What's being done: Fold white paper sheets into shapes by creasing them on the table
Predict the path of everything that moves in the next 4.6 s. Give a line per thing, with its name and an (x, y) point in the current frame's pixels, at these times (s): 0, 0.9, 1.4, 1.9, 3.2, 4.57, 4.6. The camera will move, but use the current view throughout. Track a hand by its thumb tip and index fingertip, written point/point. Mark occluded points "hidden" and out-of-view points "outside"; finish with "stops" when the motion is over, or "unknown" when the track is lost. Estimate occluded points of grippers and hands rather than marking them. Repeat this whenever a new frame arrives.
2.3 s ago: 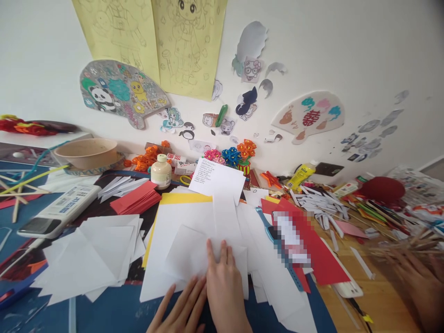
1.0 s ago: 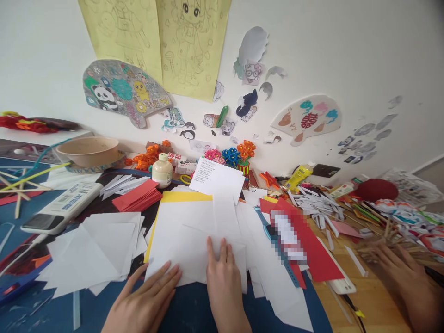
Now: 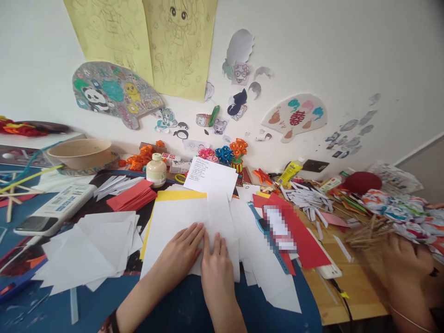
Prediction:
left hand: (198, 248)/(208, 231) (196, 247)/(208, 234) (197, 248)/(209, 234) (198, 248)/(209, 234) (208, 266)/(214, 235) (234, 276)/(230, 229) (234, 276)/(230, 229)
right hand: (212, 254)/(206, 234) (197, 270)/(210, 236) (194, 266)/(210, 235) (200, 273)/(209, 238) (226, 255)/(212, 238) (236, 247)/(230, 252) (236, 247)/(230, 252)

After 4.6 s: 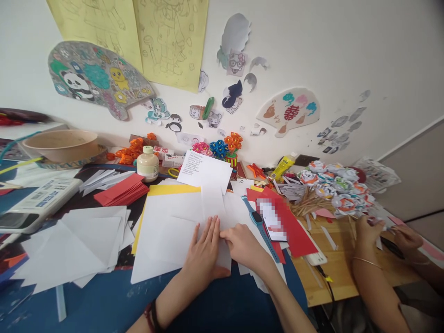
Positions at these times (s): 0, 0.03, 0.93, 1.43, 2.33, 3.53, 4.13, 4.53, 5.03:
white square paper sheet: (198, 242) (198, 242) (200, 244) (197, 237) (189, 214) (184, 202) (192, 210) (202, 214) (204, 218)
left hand: (227, 267)/(224, 222) (227, 267)/(224, 222) (200, 270)/(207, 244) (197, 265)/(204, 255) (192, 233)/(199, 225) (164, 213)/(173, 203) (179, 222)/(186, 221) (182, 224)/(184, 229) (184, 227)/(181, 236)
right hand: (230, 239)/(224, 244) (229, 239)/(223, 244) (206, 265)/(213, 238) (208, 260)/(202, 252) (208, 221)/(199, 217) (218, 209)/(209, 209) (196, 222)/(190, 221) (191, 227)/(188, 226) (190, 235)/(192, 239)

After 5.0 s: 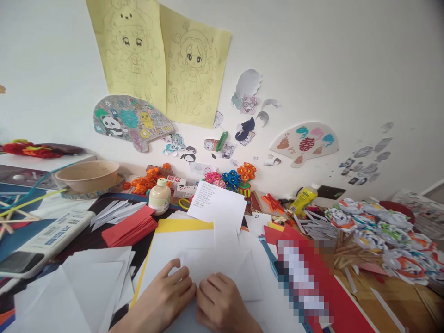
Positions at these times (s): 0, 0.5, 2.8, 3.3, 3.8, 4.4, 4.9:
white square paper sheet: (217, 272) (219, 275) (200, 261) (195, 262) (193, 255) (195, 260) (192, 260)
left hand: (194, 288)/(189, 299) (195, 290)/(188, 302) (172, 269)/(179, 272) (173, 273)/(175, 282) (169, 262)/(177, 269) (177, 267)/(183, 274) (176, 262)/(181, 270)

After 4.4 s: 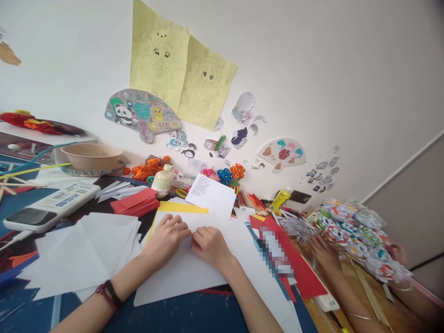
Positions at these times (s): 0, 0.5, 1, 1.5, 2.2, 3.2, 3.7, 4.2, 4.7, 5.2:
left hand: (183, 231)/(187, 238) (184, 225)/(187, 233) (182, 230)/(184, 240) (182, 232)/(187, 242) (176, 222)/(180, 232) (183, 234)/(186, 246) (178, 226)/(183, 238) (172, 217)/(175, 228) (170, 214)/(172, 224) (170, 213)/(172, 222)
right hand: (196, 239)/(197, 244) (198, 239)/(196, 245) (195, 240)/(193, 245) (197, 247)/(197, 253) (198, 248)/(198, 254) (198, 246)/(196, 253) (199, 245)/(198, 253) (202, 244)/(201, 252) (206, 244)/(206, 253) (216, 245)/(214, 254)

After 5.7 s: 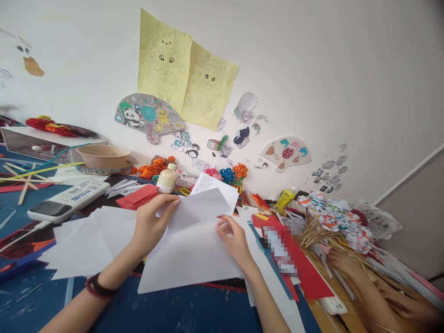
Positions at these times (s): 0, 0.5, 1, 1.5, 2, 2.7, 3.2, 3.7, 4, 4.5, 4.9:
white square paper sheet: (196, 220) (205, 226) (209, 223) (210, 219) (208, 220) (205, 219) (202, 219) (216, 222) (219, 222) (224, 225) (215, 218)
left hand: (177, 203)/(179, 202) (186, 210)/(187, 211) (207, 237)/(205, 218) (205, 236)/(210, 222) (195, 220)/(197, 208) (179, 206)/(179, 195) (188, 230)/(206, 221) (202, 230)/(202, 209) (201, 229)/(206, 213) (203, 234)/(209, 229) (194, 223)/(200, 216)
right hand: (218, 228)/(217, 220) (210, 231)/(208, 240) (212, 228)/(212, 239) (210, 230)/(208, 219) (218, 226)/(217, 218) (225, 226)/(216, 224) (222, 224)/(212, 218) (221, 227)/(210, 222) (220, 231)/(213, 218) (217, 236)/(215, 215) (223, 228)/(226, 214)

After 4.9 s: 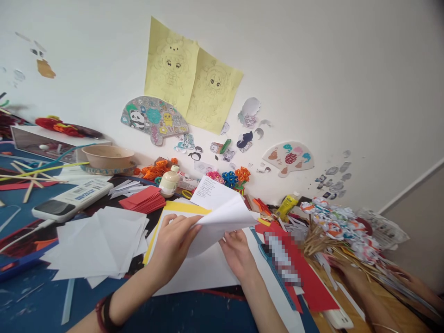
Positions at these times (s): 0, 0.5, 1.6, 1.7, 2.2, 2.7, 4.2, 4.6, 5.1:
white square paper sheet: (219, 222) (218, 230) (222, 213) (219, 213) (219, 217) (215, 210) (210, 214) (211, 221) (213, 222)
left hand: (198, 226)/(204, 220) (191, 232)/(208, 226) (214, 237)/(210, 243) (212, 233)/(207, 242) (200, 223)/(194, 236) (187, 210)/(184, 222) (212, 236)/(208, 244) (207, 241)/(204, 253) (208, 242)/(205, 246)
right hand: (226, 232)/(229, 218) (230, 225)/(230, 215) (221, 230)/(220, 230) (217, 231)/(216, 233) (212, 233)/(210, 237) (230, 224)/(227, 230) (213, 232)/(212, 237) (209, 237)/(206, 254) (210, 240)/(209, 256)

